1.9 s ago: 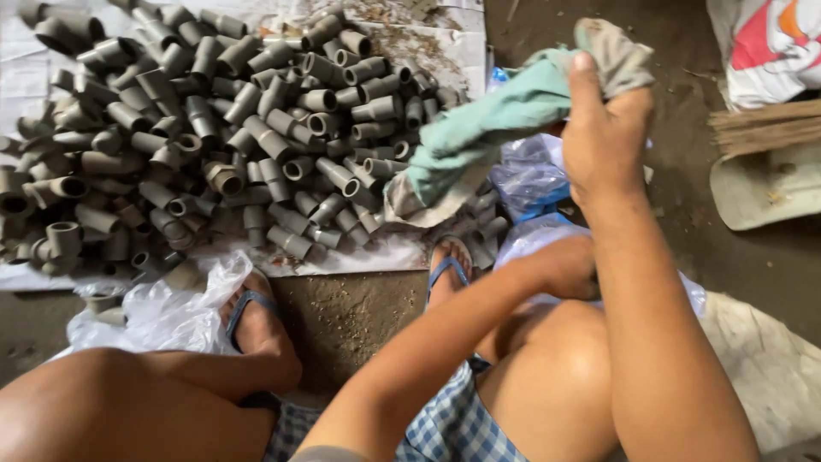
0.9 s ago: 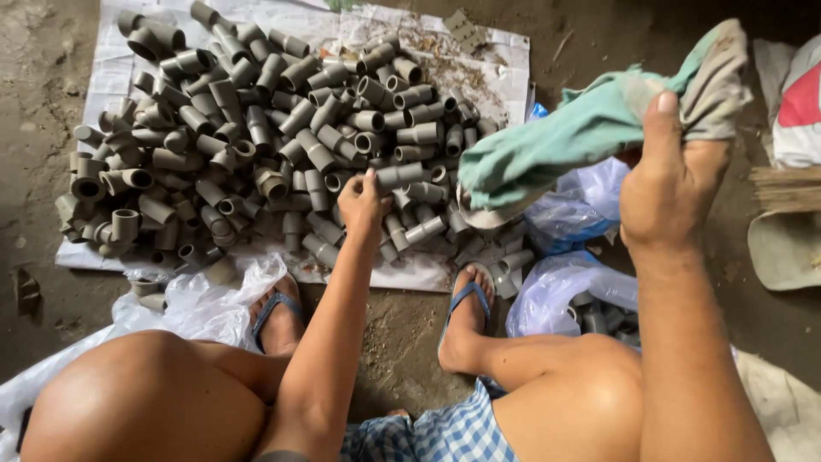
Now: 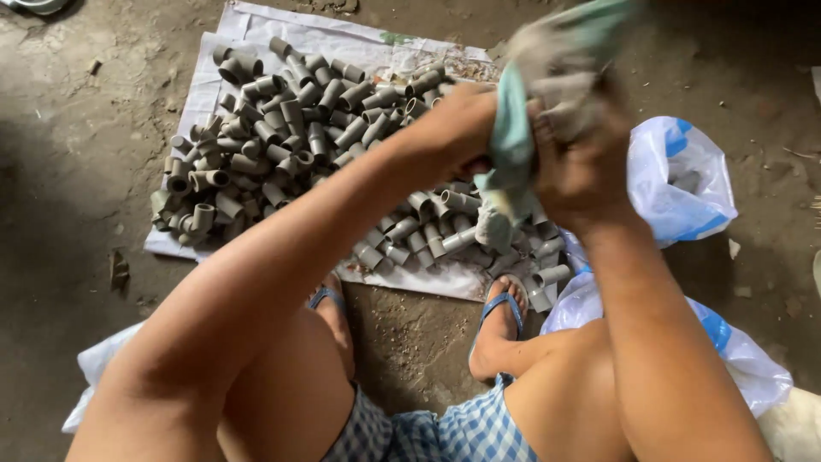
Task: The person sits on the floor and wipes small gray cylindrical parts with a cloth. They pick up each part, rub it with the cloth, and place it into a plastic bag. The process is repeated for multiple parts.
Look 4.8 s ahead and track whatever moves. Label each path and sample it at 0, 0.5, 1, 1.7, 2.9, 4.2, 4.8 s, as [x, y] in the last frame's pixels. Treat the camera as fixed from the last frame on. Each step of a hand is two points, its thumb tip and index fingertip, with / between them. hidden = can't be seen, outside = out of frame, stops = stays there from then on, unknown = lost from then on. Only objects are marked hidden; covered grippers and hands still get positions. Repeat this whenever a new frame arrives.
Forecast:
green cloth rag: [539, 96] [512, 216] [537, 144] [519, 114] [506, 129] [502, 184] [463, 258]
gray PVC pipe fitting: hidden hidden hidden [496, 28] [487, 113] [483, 80] [467, 62]
left hand: [524, 92]/[508, 138] [549, 142]/[526, 137] [537, 90]/[523, 108] [482, 34]/[485, 18] [487, 63]/[482, 108] [473, 56]/[473, 88] outside
right hand: [560, 92]/[552, 92] [556, 58]/[549, 110] [584, 61]/[566, 108] [574, 82]/[564, 63] [479, 117]/[524, 97] [509, 137]/[503, 103] [477, 169]/[467, 148]

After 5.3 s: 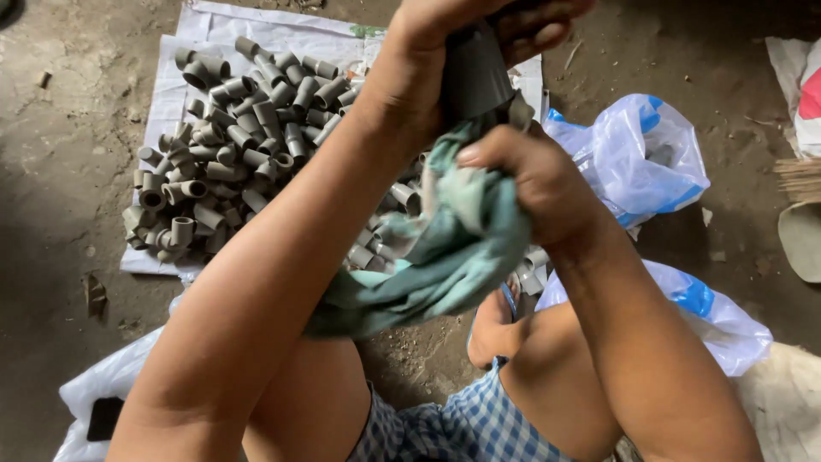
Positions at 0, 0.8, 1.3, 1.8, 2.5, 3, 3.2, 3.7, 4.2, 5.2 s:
green cloth rag: [449, 244] [455, 260] [447, 229] [487, 250] [476, 209] [528, 192] [539, 195] [533, 190] [525, 188] [519, 196]
gray PVC pipe fitting: [475, 71] [447, 66] [481, 87] [484, 89] [502, 76] [464, 91] [458, 92] [483, 93] [499, 108] [521, 112]
left hand: outside [469, 29]/[452, 39] [498, 40]/[509, 27] [529, 65]/[508, 67] [528, 64]/[500, 68] [485, 44]/[459, 86] [485, 49]/[460, 80] [492, 120]/[495, 69] [507, 143]/[505, 92] [510, 137]/[522, 84]
right hand: [475, 147]/[453, 162] [471, 151]/[485, 157] [476, 149]/[490, 152] [479, 155]/[482, 156] [508, 125]/[522, 139] [579, 124]/[577, 132] [585, 130]/[584, 136] [577, 125]/[573, 132] [533, 113]/[531, 92] [521, 121]/[534, 125]

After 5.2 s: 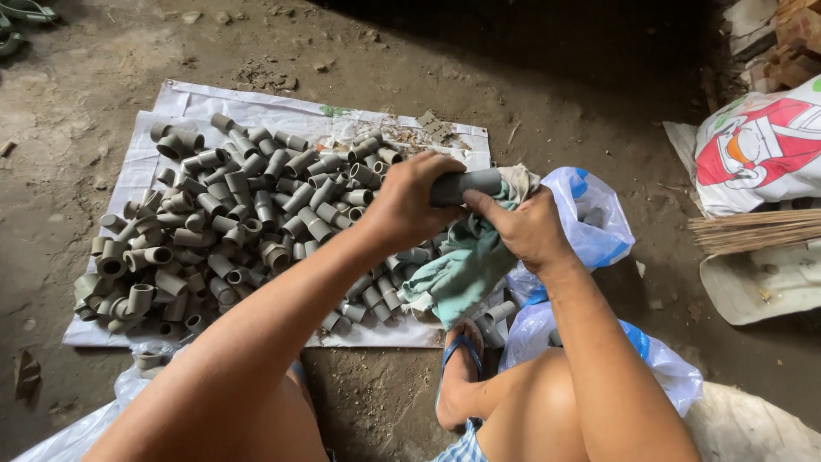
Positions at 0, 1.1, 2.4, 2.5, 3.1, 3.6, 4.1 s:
green cloth rag: [468, 257] [497, 195] [393, 243] [405, 235] [438, 229] [367, 116] [419, 234]
gray PVC pipe fitting: [464, 187] [411, 124] [502, 182] [515, 177] [487, 173] [513, 170] hidden
left hand: [458, 208]/[463, 166] [400, 117]/[404, 138] [444, 199]/[426, 207] [456, 191]/[439, 200] [458, 165]/[455, 161] [339, 109]/[340, 104] [436, 122]/[445, 133]
right hand: [465, 195]/[477, 198] [547, 152]/[558, 152] [491, 179]/[492, 175] [506, 165]/[508, 165] [484, 190]/[488, 165] [508, 153]/[502, 166] [446, 170]/[455, 155]

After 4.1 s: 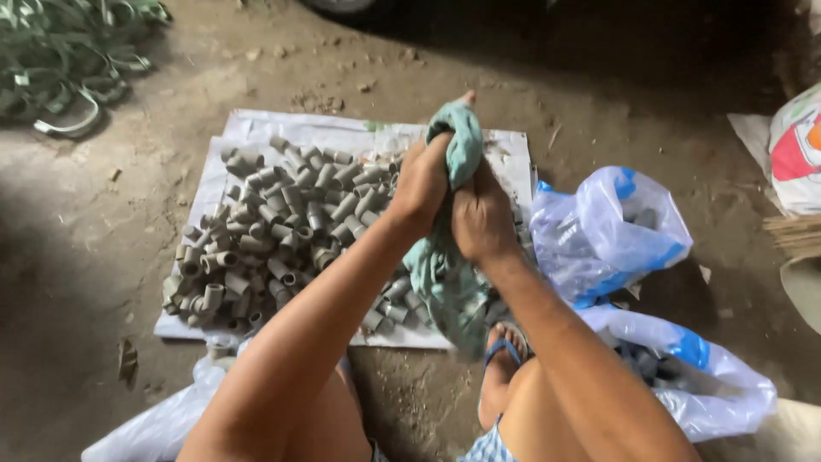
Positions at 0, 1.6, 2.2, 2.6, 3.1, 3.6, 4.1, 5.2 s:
green cloth rag: [446, 237] [444, 102] [496, 133] [470, 149] [400, 185] [411, 198] [384, 180] [404, 186]
gray PVC pipe fitting: hidden hidden hidden hidden [556, 197] [652, 280] hidden hidden
left hand: [459, 134]/[469, 144] [408, 54]/[455, 23] [466, 142]/[479, 131] [507, 138]/[509, 148] [408, 117]/[407, 127] [375, 119]/[380, 150] [361, 164]/[359, 162] [423, 182]/[428, 177]
right hand: [469, 176]/[478, 163] [436, 265]/[433, 267] [473, 205]/[487, 179] [476, 152]/[484, 142] [574, 169]/[547, 202] [657, 270]/[652, 277] [613, 253]/[610, 256] [520, 254]/[527, 251]

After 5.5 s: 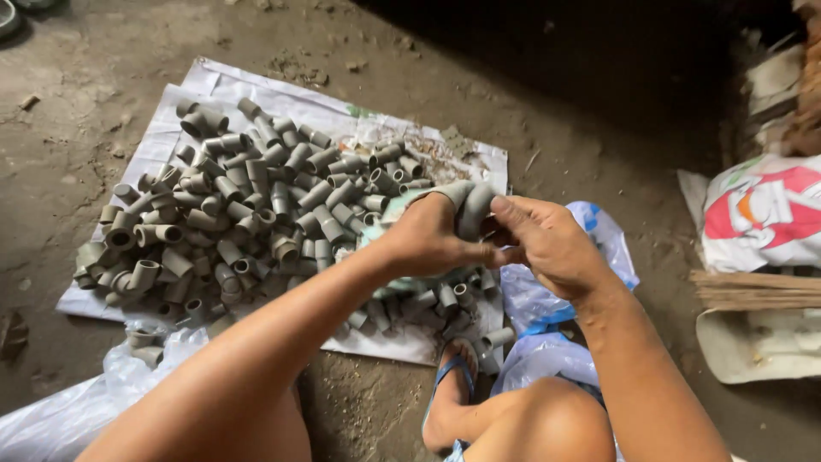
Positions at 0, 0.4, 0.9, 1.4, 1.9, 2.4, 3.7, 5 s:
green cloth rag: [408, 225] [412, 294] [424, 162] [436, 181] [451, 182] [451, 163] [394, 255] [490, 235]
gray PVC pipe fitting: [475, 212] [458, 196] [503, 152] [490, 192] [478, 230] [481, 220] [510, 189] [401, 183]
left hand: [507, 256]/[493, 207] [483, 220]/[480, 205] [444, 169]/[455, 170] [463, 160]/[470, 168] [495, 192]/[489, 181] [493, 175]/[488, 177] [488, 230]/[470, 228] [423, 198]/[424, 188]
right hand: [502, 197]/[487, 216] [516, 193]/[490, 193] [509, 187]/[494, 173] [447, 203]/[482, 169] [505, 205]/[450, 241] [437, 234]/[458, 231] [487, 224]/[490, 224] [578, 172]/[567, 177]

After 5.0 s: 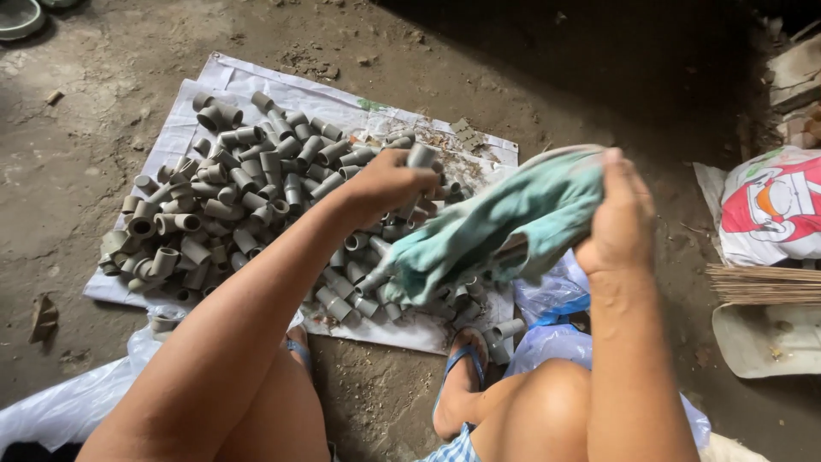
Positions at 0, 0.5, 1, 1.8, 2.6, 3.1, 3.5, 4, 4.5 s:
green cloth rag: [507, 221] [483, 224] [469, 263] [452, 264] [468, 249] [440, 244] [470, 248] [463, 256] [456, 241]
gray PVC pipe fitting: [417, 169] [430, 150] [463, 141] [478, 171] [486, 164] [499, 176] [509, 185] [516, 177] [487, 180]
left hand: [439, 184]/[440, 174] [415, 104]/[431, 135] [488, 107]/[493, 127] [504, 133]/[492, 165] [500, 191]/[518, 154] [466, 163]/[459, 183] [484, 204]/[482, 175] [498, 153]/[467, 178] [475, 138]/[453, 177]
right hand: [599, 156]/[587, 161] [536, 193]/[538, 154] [484, 209]/[512, 157] [519, 157]/[541, 150] [518, 182]/[529, 139] [476, 204]/[509, 135] [512, 212]/[537, 125] [503, 206]/[537, 130] [480, 212]/[514, 164]

